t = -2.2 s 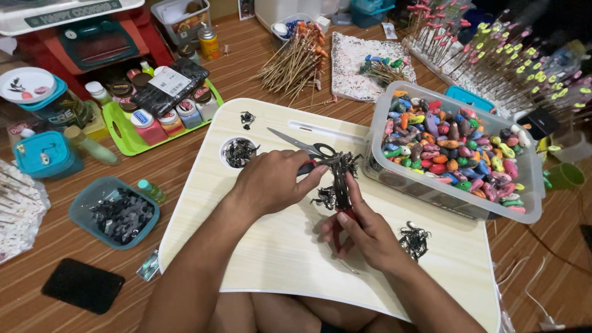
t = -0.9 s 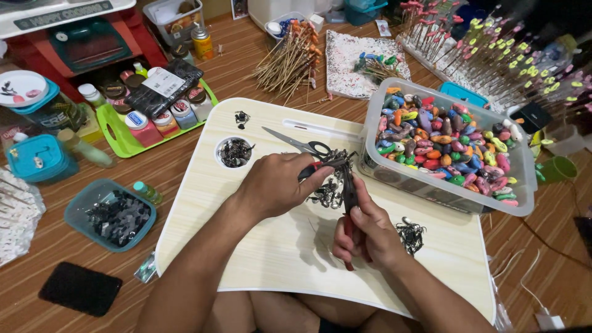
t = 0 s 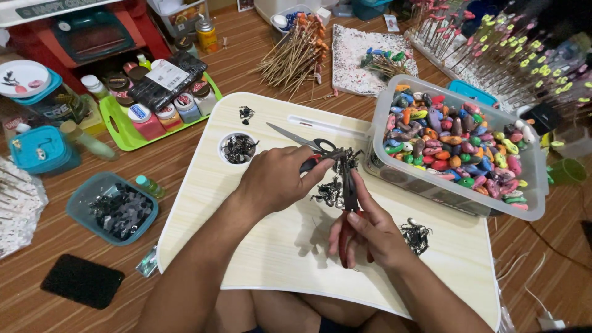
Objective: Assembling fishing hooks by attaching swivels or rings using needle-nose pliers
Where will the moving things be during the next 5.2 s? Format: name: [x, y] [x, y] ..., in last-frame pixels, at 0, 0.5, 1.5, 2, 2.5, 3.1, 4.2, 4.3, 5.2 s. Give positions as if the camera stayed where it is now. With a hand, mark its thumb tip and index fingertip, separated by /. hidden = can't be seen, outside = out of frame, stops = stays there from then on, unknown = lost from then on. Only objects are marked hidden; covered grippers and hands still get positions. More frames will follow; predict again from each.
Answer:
long red-handled needle-nose pliers: [351, 201] [352, 202] [354, 202] [355, 203] [354, 204] [354, 204] [368, 195] [369, 193] [372, 186]
small red-and-black pliers: [314, 161] [315, 165] [315, 163] [308, 158] [314, 162] [315, 164] [311, 157] [311, 156] [229, 142]
fishing hook with swivel: [342, 156] [343, 159] [341, 156] [337, 156] [341, 157] [341, 159] [338, 154] [338, 153] [246, 146]
left hand: [327, 166]/[308, 167] [328, 166]/[308, 173] [327, 166]/[305, 173] [322, 161]/[299, 164] [325, 164]/[303, 169] [326, 166]/[303, 169] [324, 161]/[302, 166] [323, 161]/[301, 167] [236, 145]/[218, 157]
right hand: [352, 216]/[354, 170] [358, 215]/[353, 171] [353, 228]/[352, 171] [353, 228]/[353, 176] [351, 226]/[352, 174] [351, 226]/[349, 175] [364, 223]/[353, 188] [362, 221]/[353, 184] [364, 202]/[363, 168]

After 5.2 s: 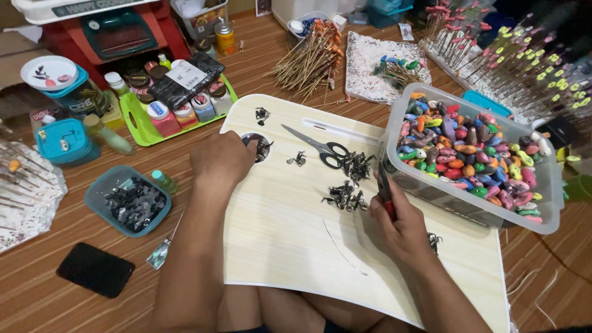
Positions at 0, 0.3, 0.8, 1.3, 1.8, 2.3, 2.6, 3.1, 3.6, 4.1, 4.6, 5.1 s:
long red-handled needle-nose pliers: [385, 191] [387, 191] [389, 192] [390, 193] [412, 173] [383, 183] [388, 192] [391, 195] [389, 198] [389, 198] [390, 192] [368, 193]
small red-and-black pliers: [246, 141] [249, 134] [302, 149] [304, 152] [316, 143] [344, 161] [343, 170] [333, 169] [334, 173] [334, 175] [332, 173] [312, 156]
fishing hook with swivel and spinner blade: [300, 157] [300, 157] [303, 158] [303, 160] [317, 163] [355, 173] [359, 174] [360, 172] [357, 174] [358, 174] [356, 173] [338, 156]
left hand: [253, 143]/[235, 155] [255, 146]/[234, 147] [301, 160]/[292, 159] [298, 163]/[292, 164] [320, 153]/[313, 157] [356, 172]/[351, 176] [359, 177]/[356, 175] [337, 176]/[330, 180] [342, 181]/[331, 182] [341, 182]/[331, 182] [340, 179]/[327, 179] [319, 161]/[303, 163]
right hand: [376, 205]/[377, 172] [378, 205]/[379, 172] [378, 205]/[383, 173] [378, 205]/[377, 179] [390, 175]/[387, 159] [354, 179]/[361, 172] [361, 179]/[367, 176] [368, 180]/[370, 182] [366, 182]/[367, 185] [364, 183]/[365, 187] [362, 183]/[363, 185] [357, 210]/[358, 172]

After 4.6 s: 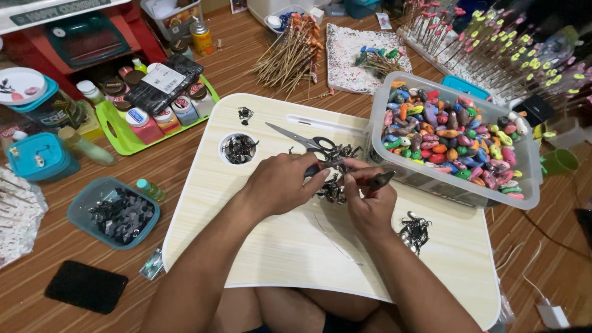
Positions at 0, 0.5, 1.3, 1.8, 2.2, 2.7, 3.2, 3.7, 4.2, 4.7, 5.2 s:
long red-handled needle-nose pliers: [376, 182] [354, 185] [338, 194] [348, 191] [355, 194] [343, 197] [345, 199] [347, 198] [347, 197] [350, 196] [373, 182]
small red-and-black pliers: [317, 167] [295, 152] [308, 165] [312, 163] [316, 164] [309, 159] [306, 161] [306, 160] [306, 160] [310, 164] [304, 157]
fishing hook with swivel and spinner blade: [341, 166] [321, 149] [332, 160] [340, 156] [346, 158] [334, 155] [334, 155] [336, 154] [335, 154] [333, 158] [328, 152]
left hand: [325, 173]/[313, 174] [303, 156]/[287, 159] [314, 169]/[298, 172] [326, 165]/[307, 168] [333, 166]/[315, 170] [323, 161]/[303, 165] [320, 164]/[299, 167] [319, 163]/[301, 167] [321, 163]/[301, 167] [322, 165]/[302, 174] [315, 158]/[294, 167]
right hand: [348, 175]/[348, 177] [344, 203]/[343, 164] [339, 212]/[342, 168] [353, 206]/[354, 167] [361, 206]/[359, 166] [344, 217]/[348, 170] [350, 216]/[348, 170] [352, 214]/[346, 169] [355, 210]/[347, 168] [348, 218]/[342, 169] [360, 200]/[355, 175]

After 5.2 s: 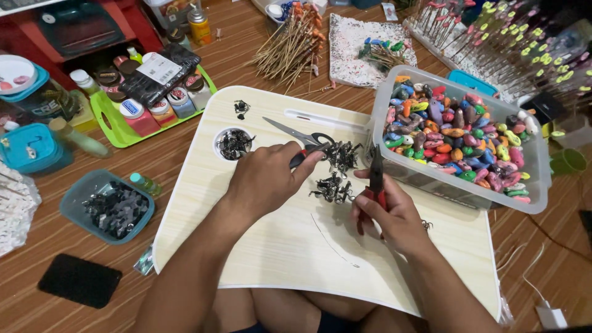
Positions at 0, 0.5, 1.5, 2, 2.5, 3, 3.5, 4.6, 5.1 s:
long red-handled needle-nose pliers: [376, 181] [373, 205] [349, 210] [376, 201] [408, 173] [404, 174] [403, 176] [401, 189] [405, 198]
small red-and-black pliers: [304, 154] [311, 166] [316, 172] [318, 174] [317, 172] [297, 179] [299, 178] [269, 177] [269, 177]
fishing hook with swivel and spinner blade: [330, 150] [338, 163] [340, 171] [347, 181] [371, 186] [365, 190] [364, 190] [367, 203] [367, 196]
left hand: [316, 156]/[294, 164] [325, 165]/[306, 171] [329, 172]/[305, 177] [332, 174]/[311, 182] [321, 182]/[307, 168] [299, 189]/[285, 172] [306, 189]/[289, 164] [357, 204]/[363, 199] [354, 199]/[358, 194]
right hand: [362, 200]/[357, 173] [353, 194]/[355, 170] [339, 199]/[343, 173] [355, 192]/[357, 182] [388, 180]/[382, 184] [380, 184]/[374, 185] [383, 184]/[375, 185] [379, 200]/[369, 202] [403, 220]/[365, 190]

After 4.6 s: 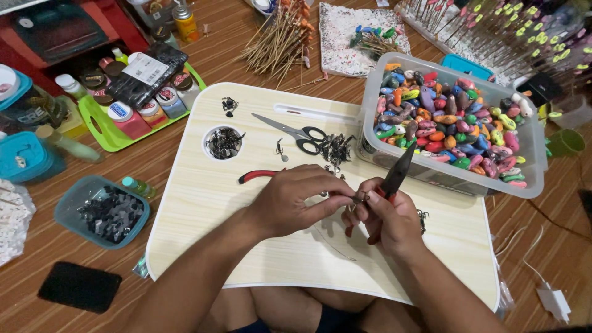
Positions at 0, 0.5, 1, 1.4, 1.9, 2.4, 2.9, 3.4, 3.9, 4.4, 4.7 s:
long red-handled needle-nose pliers: [392, 181] [396, 190] [400, 200] [401, 205] [407, 201] [404, 205] [403, 205] [400, 194] [380, 172] [371, 179] [380, 181]
fishing hook with swivel and spinner blade: [358, 197] [357, 190] [355, 197] [355, 201] [352, 200] [350, 200] [353, 205] [349, 199] [246, 128] hidden hidden
left hand: [346, 199]/[352, 194] [343, 194]/[347, 189] [341, 197]/[345, 197] [336, 203]/[345, 202] [338, 202]/[342, 201] [339, 202]/[338, 196] [340, 205]/[339, 201] [337, 201]/[336, 197] [241, 126]/[234, 127] [270, 146]/[262, 150] [284, 149]/[272, 152]
right hand: [370, 193]/[361, 195] [395, 213]/[355, 184] [403, 226]/[356, 189] [403, 232]/[355, 192] [403, 233]/[362, 186] [405, 232]/[359, 191] [406, 230]/[360, 193] [401, 216]/[362, 190] [357, 202]/[357, 167] [362, 189]/[358, 165] [364, 183]/[353, 171]

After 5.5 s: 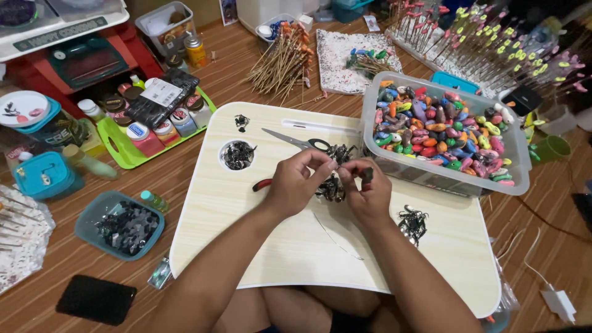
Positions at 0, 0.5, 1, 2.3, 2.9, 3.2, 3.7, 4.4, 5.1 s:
long red-handled needle-nose pliers: [366, 176] [369, 166] [370, 155] [369, 176] [371, 175] [369, 178] [367, 184] [364, 186] [358, 187]
small red-and-black pliers: [265, 183] [265, 183] [265, 183] [297, 183] [288, 179] [292, 154] [307, 168] [304, 172] [302, 173]
fishing hook with swivel and spinner blade: [336, 167] [336, 164] [334, 168] [342, 168] [342, 167] [340, 167] [335, 162] [328, 164] [321, 167]
left hand: [335, 167]/[334, 164] [334, 167]/[332, 168] [333, 164]/[332, 165] [320, 180]/[310, 166] [289, 191]/[276, 183] [295, 169]/[286, 163] [314, 175]/[309, 171] [311, 176]/[310, 176] [315, 174]/[298, 178]
right hand: [340, 169]/[344, 167] [343, 174]/[342, 174] [344, 172]/[342, 166] [344, 170]/[346, 168] [348, 170]/[349, 171] [346, 171]/[347, 173] [342, 173]/[343, 180] [341, 174]/[341, 180] [336, 176]/[337, 178]

